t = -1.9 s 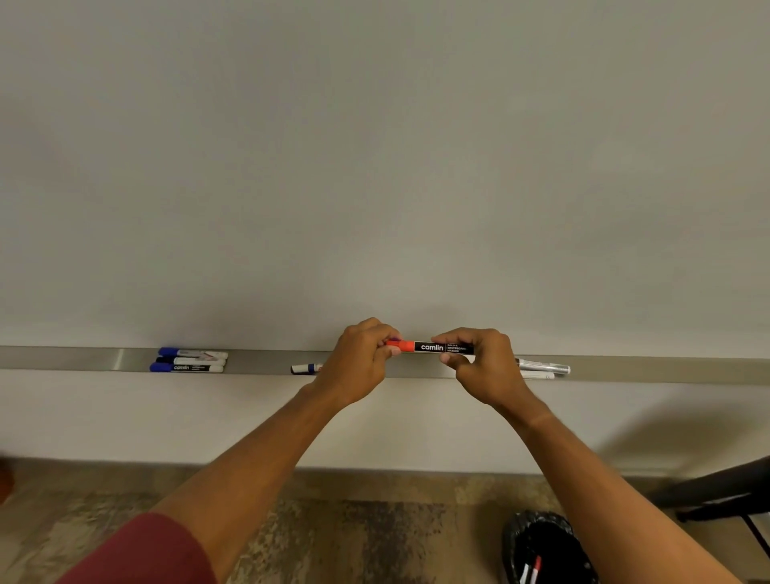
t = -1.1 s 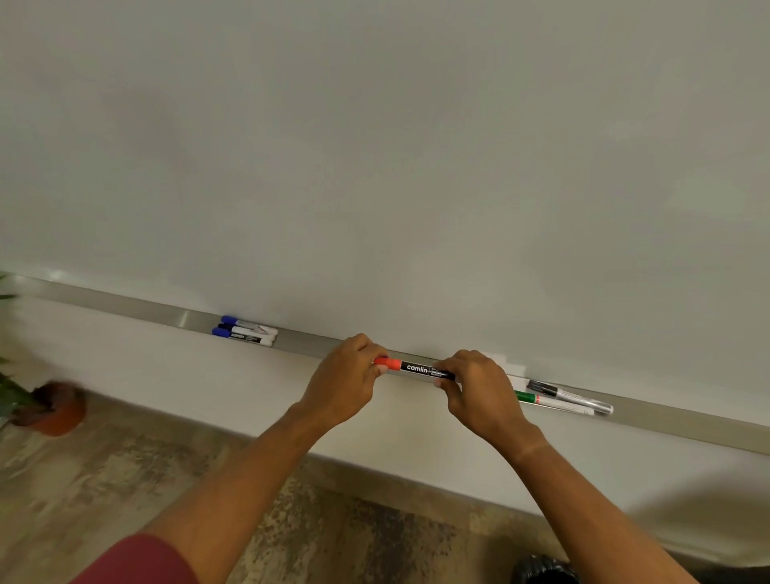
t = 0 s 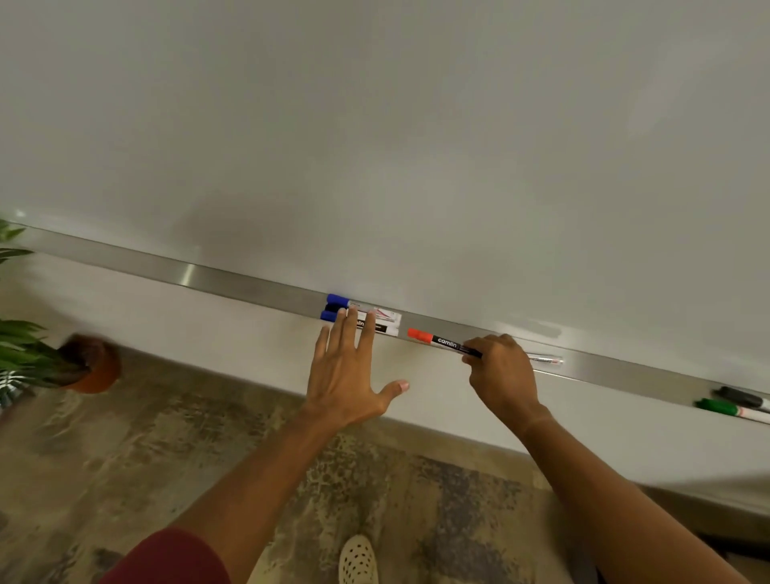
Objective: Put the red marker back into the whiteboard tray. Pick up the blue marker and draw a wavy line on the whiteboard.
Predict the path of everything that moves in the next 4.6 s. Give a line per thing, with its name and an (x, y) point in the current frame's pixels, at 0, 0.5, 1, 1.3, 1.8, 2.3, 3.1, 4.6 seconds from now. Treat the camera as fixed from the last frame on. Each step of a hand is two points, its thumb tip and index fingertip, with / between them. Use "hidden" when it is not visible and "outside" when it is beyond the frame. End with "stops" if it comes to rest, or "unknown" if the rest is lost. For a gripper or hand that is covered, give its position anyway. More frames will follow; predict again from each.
red marker: (448, 343) (436, 340) (428, 340) (432, 340) (432, 340) (432, 340) (432, 340) hidden
blue marker: (535, 358) (535, 358) (535, 358) (535, 358) (535, 358) (527, 359) (567, 359) outside
left hand: (408, 379)/(368, 307) (407, 368)/(372, 301) (414, 366)/(383, 300) (423, 372)/(394, 303) (480, 390)/(460, 312) (518, 391)/(499, 318) (528, 362)/(526, 342) outside
right hand: (473, 358)/(465, 349) (473, 348)/(460, 349) (470, 353)/(452, 342) (440, 361)/(451, 342) (478, 374)/(508, 342) (543, 367)/(535, 354) (559, 372)/(556, 355) outside

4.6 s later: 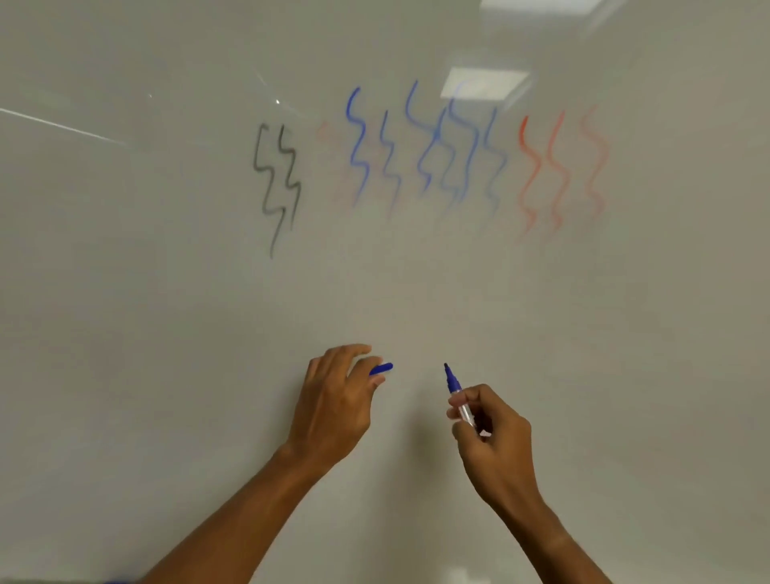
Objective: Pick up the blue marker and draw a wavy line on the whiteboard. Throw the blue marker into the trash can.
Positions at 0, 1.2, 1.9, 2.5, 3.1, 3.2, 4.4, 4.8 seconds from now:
blue marker: (463, 406) (468, 274) (492, 276) (539, 262) (528, 362) (520, 379) (429, 482) (421, 490)
left hand: (378, 375)/(376, 364) (388, 263)/(385, 241) (388, 265)/(385, 243) (388, 268)/(387, 248) (393, 295)/(389, 279) (398, 329)/(395, 313) (389, 491)/(390, 473) (382, 495)/(383, 479)
right hand: (458, 419)/(448, 406) (452, 258)/(452, 256) (482, 271)/(477, 255) (521, 250)/(513, 244) (502, 352)/(500, 350) (492, 367)/(499, 371) (446, 472)/(434, 477) (439, 487)/(434, 485)

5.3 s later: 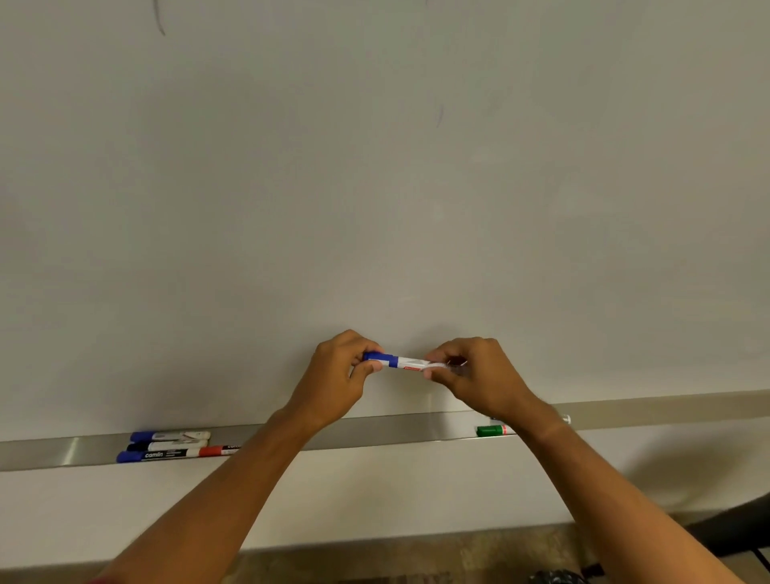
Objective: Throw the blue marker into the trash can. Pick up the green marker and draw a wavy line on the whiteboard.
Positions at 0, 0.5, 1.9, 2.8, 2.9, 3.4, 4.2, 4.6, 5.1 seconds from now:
blue marker: (413, 364) (484, 421) outside outside stops
left hand: (379, 366)/(380, 352) (464, 429)/(449, 368) outside/(590, 561) outside/(609, 527) outside/(606, 523) (574, 561)/(532, 470) (495, 442)/(486, 413) (490, 433)/(487, 421) (490, 433)/(491, 427)
right hand: (424, 372)/(422, 364) (479, 424)/(481, 413) outside outside outside/(685, 575) (574, 534)/(600, 483) (510, 453)/(504, 424) (512, 447)/(502, 431) (499, 435)/(494, 429)

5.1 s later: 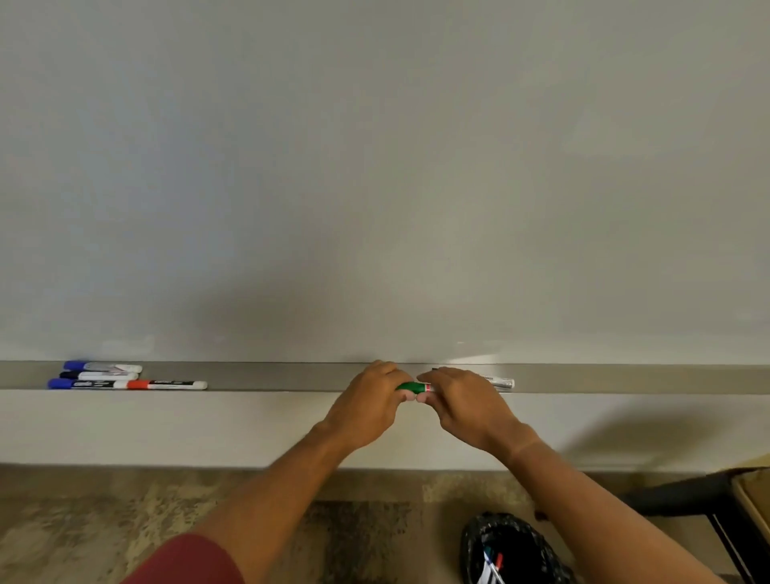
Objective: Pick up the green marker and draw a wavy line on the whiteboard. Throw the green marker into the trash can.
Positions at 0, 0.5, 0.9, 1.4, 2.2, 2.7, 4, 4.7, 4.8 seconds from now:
green marker: (428, 388) (415, 371) (365, 317) (192, 38) outside outside (263, 128) (239, 193) (236, 198)
left hand: (410, 389)/(415, 383) (324, 375)/(328, 360) (274, 306)/(281, 295) (54, 21)/outside outside outside (175, 147)/(179, 117) (191, 202)/(202, 183) (189, 206)/(202, 191)
right hand: (418, 391)/(418, 385) (404, 372)/(400, 359) (356, 312)/(344, 298) (191, 62)/(166, 13) outside outside (286, 124)/(272, 127) (266, 194)/(257, 192) (266, 199)/(265, 199)

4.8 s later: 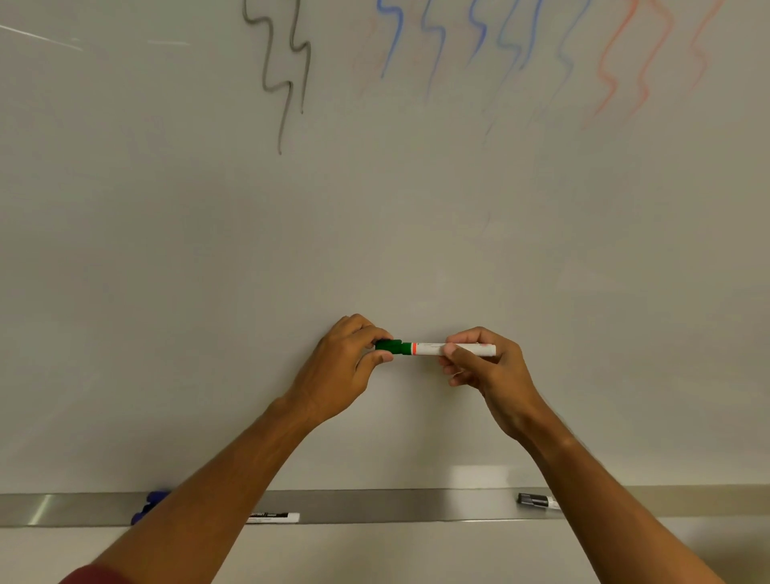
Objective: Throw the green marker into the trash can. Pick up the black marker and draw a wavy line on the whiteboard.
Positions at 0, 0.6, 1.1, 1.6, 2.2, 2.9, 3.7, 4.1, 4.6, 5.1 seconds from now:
green marker: (434, 348) (421, 362) (417, 365) (440, 394) (567, 526) outside outside stops
left hand: (388, 352)/(389, 339) (383, 373)/(383, 356) (381, 376)/(381, 363) (410, 402)/(408, 381) (548, 574)/(529, 467) outside outside outside/(604, 542) (566, 528)/(542, 485) (528, 511)/(528, 490)
right hand: (450, 348)/(445, 347) (437, 367)/(427, 352) (431, 372)/(425, 358) (444, 405)/(439, 387) (577, 547)/(578, 530) outside outside outside (583, 518)/(579, 496) (585, 515)/(562, 500)

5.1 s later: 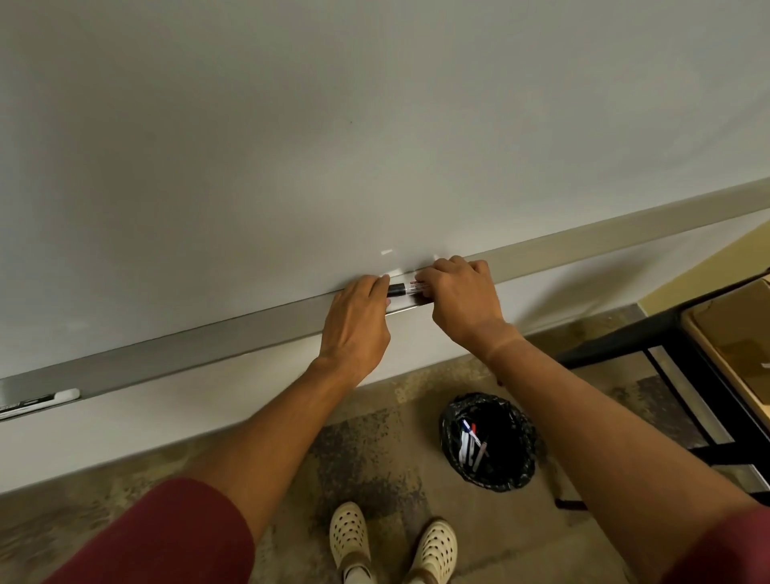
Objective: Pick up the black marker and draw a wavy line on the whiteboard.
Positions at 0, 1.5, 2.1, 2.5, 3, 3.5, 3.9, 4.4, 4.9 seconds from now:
black marker: (410, 288) (404, 352) hidden hidden hidden hidden hidden hidden hidden
left hand: (381, 304)/(383, 279) (164, 411)/(184, 389) outside unknown
right hand: (449, 291)/(425, 280) (386, 360)/(407, 350) unknown

